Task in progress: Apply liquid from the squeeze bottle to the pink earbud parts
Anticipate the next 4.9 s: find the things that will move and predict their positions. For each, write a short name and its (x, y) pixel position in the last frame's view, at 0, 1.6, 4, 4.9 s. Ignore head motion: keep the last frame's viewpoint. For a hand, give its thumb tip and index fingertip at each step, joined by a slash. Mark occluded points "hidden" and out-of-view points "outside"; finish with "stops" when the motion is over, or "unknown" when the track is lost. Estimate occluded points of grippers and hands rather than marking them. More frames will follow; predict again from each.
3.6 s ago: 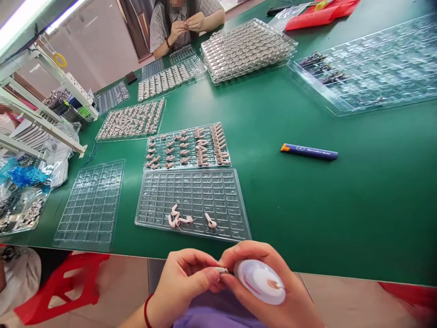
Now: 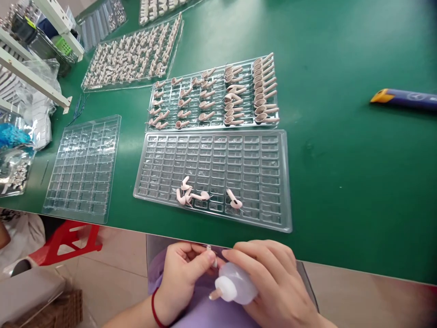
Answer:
translucent squeeze bottle: (236, 283) (268, 302) (277, 258) (272, 278)
pink earbud shell: (234, 200) (234, 200) (201, 234) (199, 229)
left hand: (217, 251)/(219, 262) (208, 266)/(215, 262) (201, 235)/(202, 235) (193, 234)/(200, 229)
right hand: (237, 262)/(225, 258) (243, 276)/(244, 269) (258, 263)/(271, 237) (258, 273)/(256, 256)

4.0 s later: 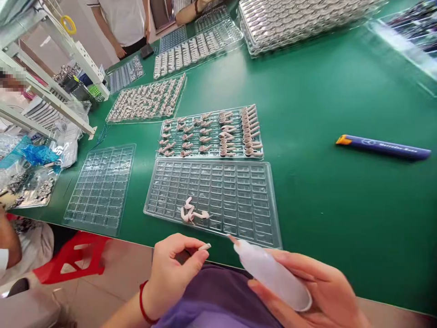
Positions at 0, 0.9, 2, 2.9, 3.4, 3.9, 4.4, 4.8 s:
translucent squeeze bottle: (273, 275) (267, 292) (272, 306) (234, 295) (234, 296) (233, 295) (232, 293) (266, 325)
pink earbud shell: (204, 248) (203, 243) (210, 269) (213, 270) (213, 269) (213, 268) (212, 269) (212, 279)
left hand: (205, 250)/(206, 250) (199, 249)/(204, 244) (207, 273)/(213, 266) (219, 269)/(219, 280) (220, 270)/(219, 281) (218, 269)/(219, 280) (219, 271)/(219, 277) (207, 282)/(213, 277)
right hand: (256, 279)/(268, 255) (258, 290)/(251, 268) (257, 292)/(249, 268) (242, 276)/(225, 274) (241, 276)/(224, 273) (240, 276)/(223, 273) (243, 276)/(225, 272) (250, 293)/(246, 292)

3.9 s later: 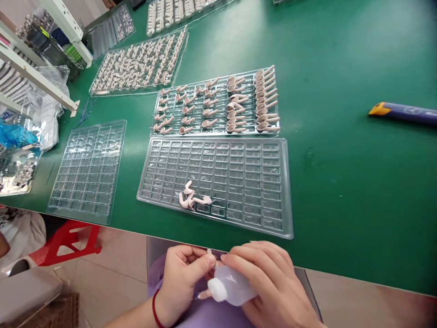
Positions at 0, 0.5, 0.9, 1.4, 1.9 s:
translucent squeeze bottle: (233, 284) (232, 282) (272, 319) (286, 316) (353, 270)
pink earbud shell: (210, 256) (210, 256) (212, 269) (213, 263) (160, 109)
left hand: (216, 256)/(216, 266) (217, 258)/(216, 263) (205, 272)/(213, 268) (205, 266)/(214, 259) (162, 108)/(166, 107)
right hand: (241, 264)/(223, 262) (244, 263)/(225, 261) (253, 283)/(250, 284) (260, 281)/(263, 277) (293, 243)/(312, 237)

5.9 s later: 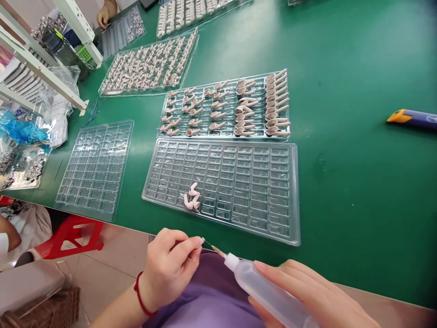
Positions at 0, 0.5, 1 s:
translucent squeeze bottle: hidden (254, 308) (242, 295)
pink earbud shell: (201, 241) (215, 265) (216, 261)
left hand: (192, 244)/(202, 240) (219, 268)/(217, 269) (222, 261)/(223, 269)

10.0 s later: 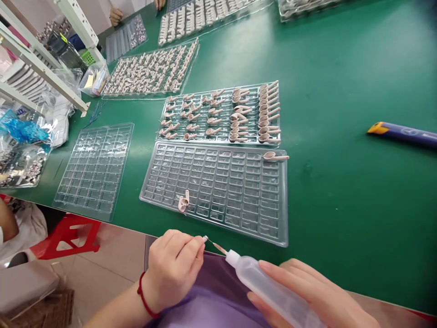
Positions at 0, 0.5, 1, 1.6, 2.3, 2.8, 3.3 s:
translucent squeeze bottle: hidden hidden (273, 301) (234, 287) (233, 285) (403, 282) (416, 285)
pink earbud shell: (204, 240) (204, 240) (207, 264) (210, 260) (210, 258) (262, 201) (277, 162)
left hand: (196, 244)/(205, 243) (198, 244)/(204, 243) (207, 268)/(211, 265) (219, 262)/(215, 270) (219, 260)/(216, 267) (261, 203)/(259, 208) (261, 166)/(264, 172)

